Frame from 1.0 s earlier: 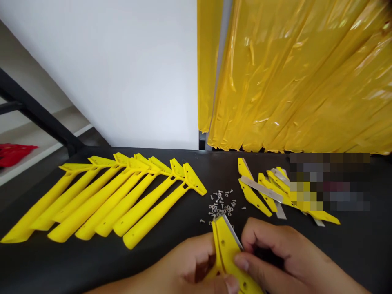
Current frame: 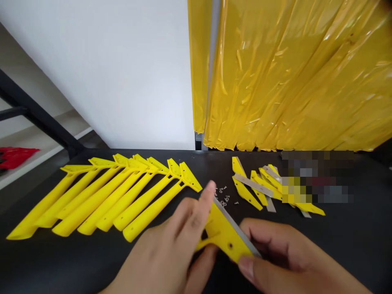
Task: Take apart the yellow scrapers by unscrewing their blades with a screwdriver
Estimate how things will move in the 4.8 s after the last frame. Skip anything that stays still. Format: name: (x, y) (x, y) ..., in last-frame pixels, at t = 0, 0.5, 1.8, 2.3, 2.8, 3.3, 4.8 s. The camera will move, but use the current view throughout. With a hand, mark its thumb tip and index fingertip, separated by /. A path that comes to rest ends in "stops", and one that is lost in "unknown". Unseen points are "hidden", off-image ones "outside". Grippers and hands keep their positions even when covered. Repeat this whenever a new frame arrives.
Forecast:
yellow scraper with blade: (211, 235) (207, 238) (199, 228) (198, 235) (199, 236) (197, 232) (193, 217)
yellow blade cover plate: (224, 234) (216, 226) (206, 214) (206, 219) (206, 220) (206, 217) (199, 203)
left hand: (206, 245)/(209, 187) (222, 222)/(220, 243) (208, 209)/(201, 237) (212, 216)/(204, 242) unknown
right hand: (230, 259)/(236, 266) (236, 239)/(236, 250) (234, 228)/(227, 237) (233, 224)/(237, 241) (237, 226)/(225, 239) (239, 224)/(238, 250) (255, 209)/(256, 211)

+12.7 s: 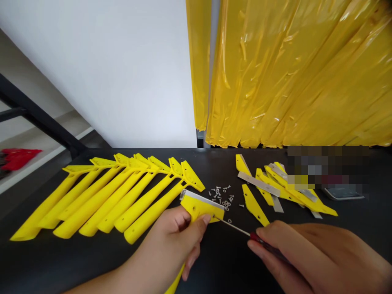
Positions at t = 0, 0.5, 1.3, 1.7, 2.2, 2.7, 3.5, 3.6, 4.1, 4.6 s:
yellow scraper with blade: (196, 217) (197, 212) (234, 280) (238, 288) (236, 279) (205, 217) (199, 210) (199, 209) (198, 211) (199, 214)
yellow blade cover plate: (202, 209) (202, 198) (247, 265) (252, 272) (249, 266) (216, 203) (208, 197) (208, 196) (206, 198) (208, 201)
small red and black screwdriver: hidden hidden hidden (288, 240) (282, 237) (277, 217) (273, 197) (272, 196) (273, 191) (270, 195)
small silver screw: (214, 207) (215, 201) (266, 291) outside (265, 289) (229, 211) (219, 202) (219, 202) (217, 204) (219, 206)
left hand: (213, 211)/(196, 241) (199, 198)/(208, 216) (239, 261)/(243, 270) (244, 269)/(250, 265) (235, 260)/(230, 237) (203, 199)/(204, 205) (198, 192)/(198, 200) (198, 193)/(198, 200) (197, 193)/(194, 200) (194, 194)/(197, 201)

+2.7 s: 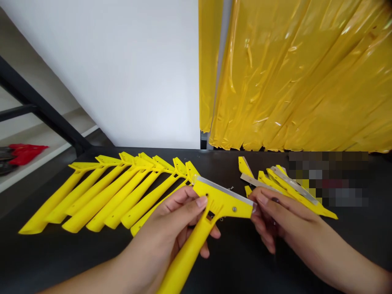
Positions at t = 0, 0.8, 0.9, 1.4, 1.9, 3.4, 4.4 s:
yellow scraper with blade: (211, 215) (204, 207) (204, 207) (203, 209) (204, 212) (206, 213) (209, 212)
yellow blade cover plate: (222, 202) (214, 195) (214, 195) (211, 197) (213, 200) (216, 201) (218, 200)
small red and black screwdriver: (282, 216) (276, 197) (276, 196) (277, 191) (273, 195) (273, 197) (280, 200)
small silver screw: (234, 209) (224, 201) (224, 201) (221, 203) (224, 205) (226, 207) (228, 207)
left hand: (210, 197)/(210, 203) (204, 191)/(204, 199) (204, 191)/(203, 199) (202, 192)/(199, 199) (200, 192)/(202, 200) (208, 192)/(209, 200) (211, 196)/(208, 204)
right hand: (256, 192)/(251, 216) (268, 182)/(275, 198) (268, 180)/(275, 198) (269, 173)/(274, 194) (266, 179)/(270, 196) (266, 184)/(270, 203) (276, 180)/(277, 200)

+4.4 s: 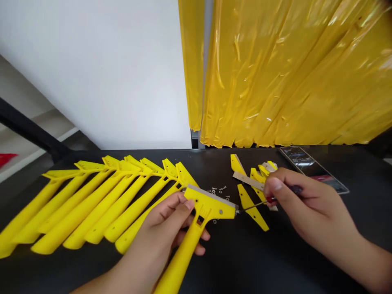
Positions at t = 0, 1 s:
yellow scraper with blade: (201, 219) (215, 249)
yellow blade cover plate: (209, 205) (232, 238)
small red and black screwdriver: (273, 200) (282, 209)
small silver screw: (220, 212) (241, 249)
small silver screw: (239, 212) (226, 230)
left hand: (202, 202)/(200, 209) (213, 221)/(214, 235)
right hand: (268, 180)/(270, 200) (290, 193)/(277, 212)

